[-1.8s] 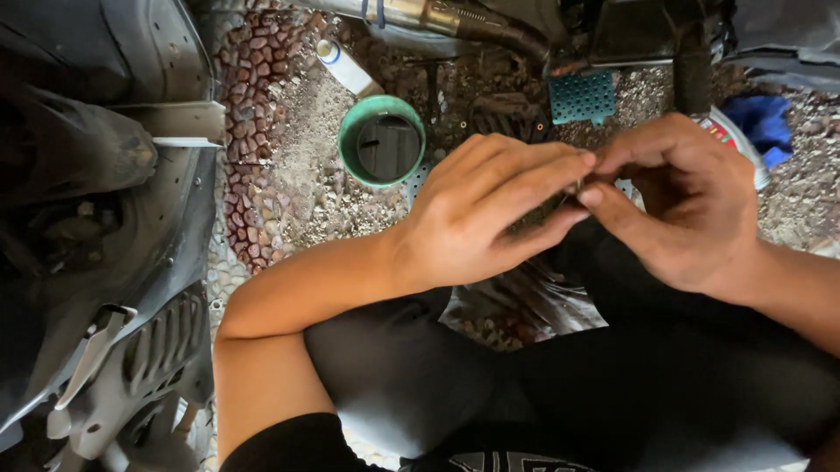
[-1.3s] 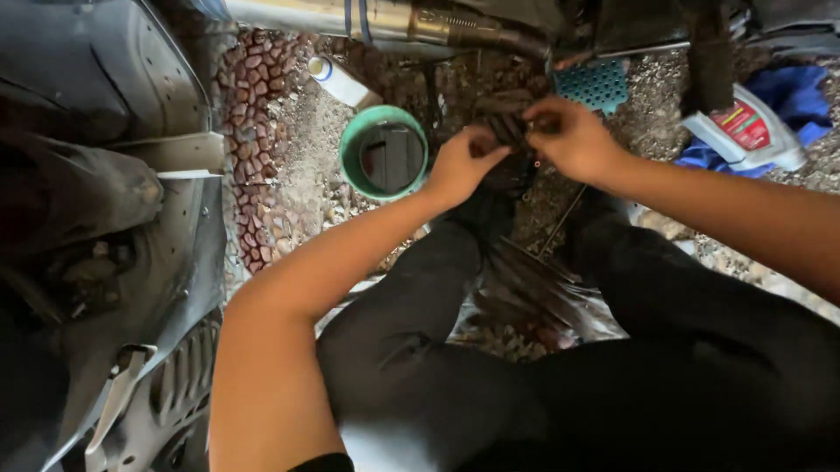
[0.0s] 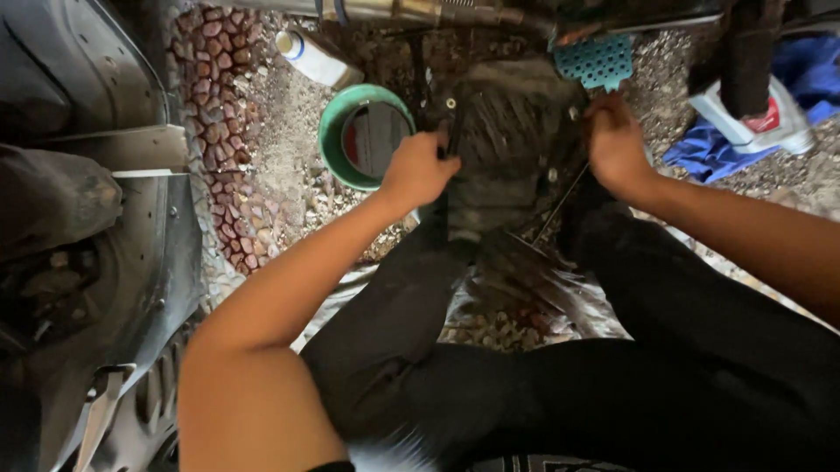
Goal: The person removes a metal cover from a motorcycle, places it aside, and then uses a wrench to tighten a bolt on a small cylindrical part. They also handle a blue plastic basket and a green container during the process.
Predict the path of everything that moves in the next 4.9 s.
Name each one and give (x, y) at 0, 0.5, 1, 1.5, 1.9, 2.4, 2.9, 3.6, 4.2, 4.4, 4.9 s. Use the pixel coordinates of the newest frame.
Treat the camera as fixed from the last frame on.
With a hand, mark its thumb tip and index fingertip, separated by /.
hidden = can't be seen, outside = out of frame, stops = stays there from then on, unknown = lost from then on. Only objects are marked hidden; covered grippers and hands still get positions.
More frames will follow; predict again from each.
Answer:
black slotted cover: (505, 147) (482, 176) (519, 224) (550, 277) (578, 254) (587, 258) (510, 342) (512, 354) (489, 275) (471, 238) (431, 291)
left hand: (457, 159)/(444, 147) (424, 147)/(427, 120) (422, 200)/(435, 146) (433, 165)/(440, 99) (444, 193)/(447, 117) (444, 205)/(466, 125) (420, 167)/(449, 114) (431, 137)/(450, 82) (416, 122)/(401, 44) (396, 119)/(378, 46) (420, 133)/(384, 51)
right hand: (594, 116)/(588, 112) (616, 118)/(625, 133) (642, 99)/(657, 129) (724, 54)/(721, 59) (644, 379)/(656, 355) (596, 319)/(547, 258) (564, 276)/(522, 240) (550, 224)/(526, 188) (608, 135)/(608, 110) (587, 149)/(592, 119) (563, 175)/(542, 151)

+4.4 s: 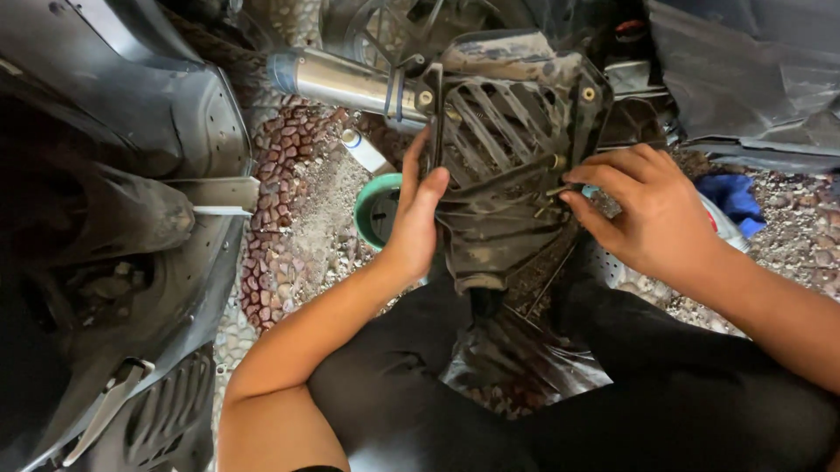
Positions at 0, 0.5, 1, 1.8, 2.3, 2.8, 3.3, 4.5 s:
black slotted cover: (509, 157) (510, 162) (500, 156) (502, 182) (496, 193) (493, 193) (496, 189) (497, 198)
left hand: (438, 172)/(430, 131) (454, 182)/(434, 133) (449, 180)/(426, 133) (439, 185)/(433, 143) (438, 182)/(437, 149) (433, 184)/(433, 150) (439, 192)/(427, 148) (456, 206)/(433, 155)
right hand: (569, 200)/(572, 178) (554, 221)/(539, 200) (552, 231)/(545, 211) (550, 218)/(552, 206) (546, 231)/(545, 220) (558, 209)/(551, 200) (560, 194)/(565, 192) (557, 207)/(548, 210)

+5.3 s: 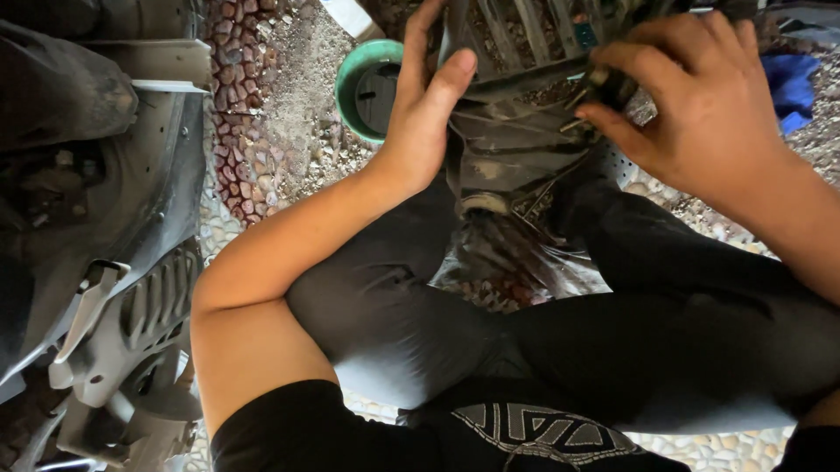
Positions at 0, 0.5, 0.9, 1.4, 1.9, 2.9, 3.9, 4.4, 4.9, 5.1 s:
black slotted cover: (528, 76) (539, 74) (531, 78) (532, 83) (530, 92) (544, 91) (581, 73) (591, 74) (618, 44) (622, 37)
small silver wrench: hidden hidden hidden hidden hidden hidden (510, 70) (510, 70) (517, 89) (511, 65)
small cylindrical metal spacer: (597, 77) (615, 87) (610, 93) (647, 95) (692, 98) hidden hidden hidden hidden hidden
left hand: (461, 62)/(448, 8) (480, 102)/(448, 9) (448, 55)/(454, 6) (435, 55)/(439, 12) (437, 56)/(444, 11) (475, 63)/(460, 15) (511, 117)/(508, 111) (526, 142)/(526, 122) (505, 97)/(499, 95) (510, 85)/(505, 91)
right hand: (597, 114)/(612, 63) (617, 107)/(635, 70) (624, 109)/(626, 88) (740, 46)/(699, 42) (706, 73)/(644, 45) (642, 65)/(624, 82) (573, 147)/(574, 147) (588, 166)/(598, 155) (574, 168)/(568, 159) (570, 175)/(562, 167)

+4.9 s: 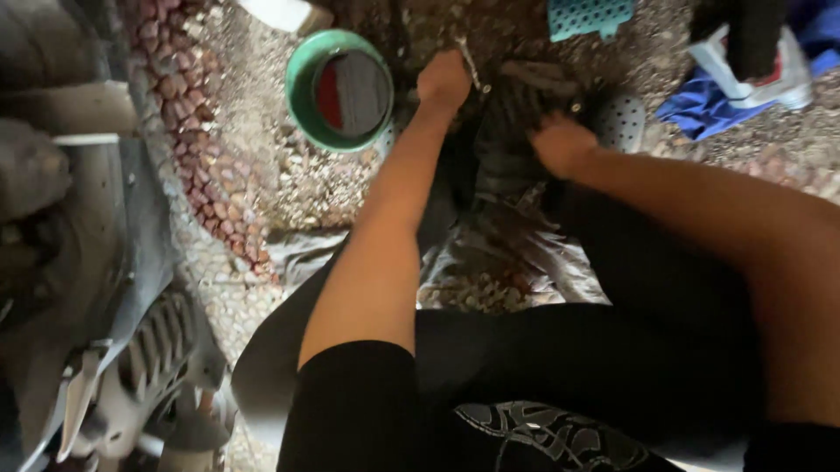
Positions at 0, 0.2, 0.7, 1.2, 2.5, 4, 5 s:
black slotted cover: (522, 125) (522, 118) (540, 119) (543, 129) (523, 138) stops
teal perforated guard: (589, 16) (589, 16) (589, 16) (589, 16) (589, 16) (565, 61) (586, 28)
small silver wrench: (471, 67) (459, 43) (476, 58) (495, 75) (450, 75) hidden hidden
left hand: (461, 74)/(455, 71) (464, 61)/(460, 67) (457, 70)/(441, 77) (480, 102)/(479, 81) (435, 88)/(440, 76) (480, 96)/(475, 88) (539, 44)/(509, 36)
right hand: (544, 147)/(538, 137) (541, 156)/(532, 146) (541, 173)/(526, 145) (538, 178)/(523, 152) (554, 138)/(556, 129) (583, 85)/(595, 56) (604, 60)/(615, 46)

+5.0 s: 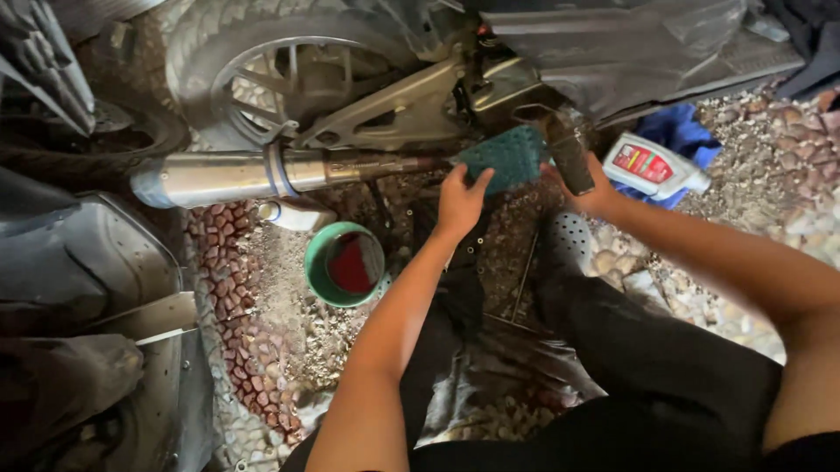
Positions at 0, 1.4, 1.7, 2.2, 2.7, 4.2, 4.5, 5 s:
teal perforated guard: (503, 159) (520, 175) (522, 156) (521, 173) (510, 175) (502, 182) (501, 153) (515, 139)
left hand: (490, 173)/(469, 174) (504, 214)/(505, 200) (504, 194)/(499, 188) (499, 191)/(495, 185) (491, 194)/(488, 195) (477, 157)/(468, 139) (470, 158)/(452, 130) (478, 169)/(473, 157)
right hand: (546, 170)/(552, 158) (557, 185)/(563, 176) (554, 192)/(552, 180) (576, 185)/(576, 179) (566, 166)/(567, 159) (526, 243)/(525, 215) (544, 190)/(546, 185) (566, 115)/(568, 102)

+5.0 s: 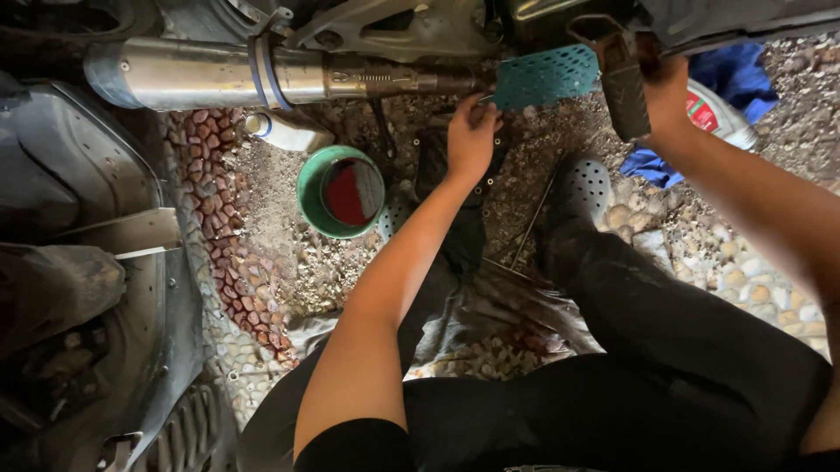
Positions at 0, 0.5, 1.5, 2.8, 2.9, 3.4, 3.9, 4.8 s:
teal perforated guard: (546, 76) (544, 52) (565, 31) (563, 38) (565, 39) (561, 36) stops
left hand: (490, 109)/(485, 95) (491, 91)/(492, 80) (527, 97)/(518, 62) (519, 72)/(518, 63) (521, 68)/(520, 60) (518, 56)/(502, 50) stops
right hand: (608, 52)/(612, 35) (606, 50)/(621, 27) (600, 69)/(617, 30) (617, 71)/(649, 28) (621, 64)/(646, 35) (618, 67)/(625, 43) (622, 51)/(622, 42) (584, 95)/(614, 40)

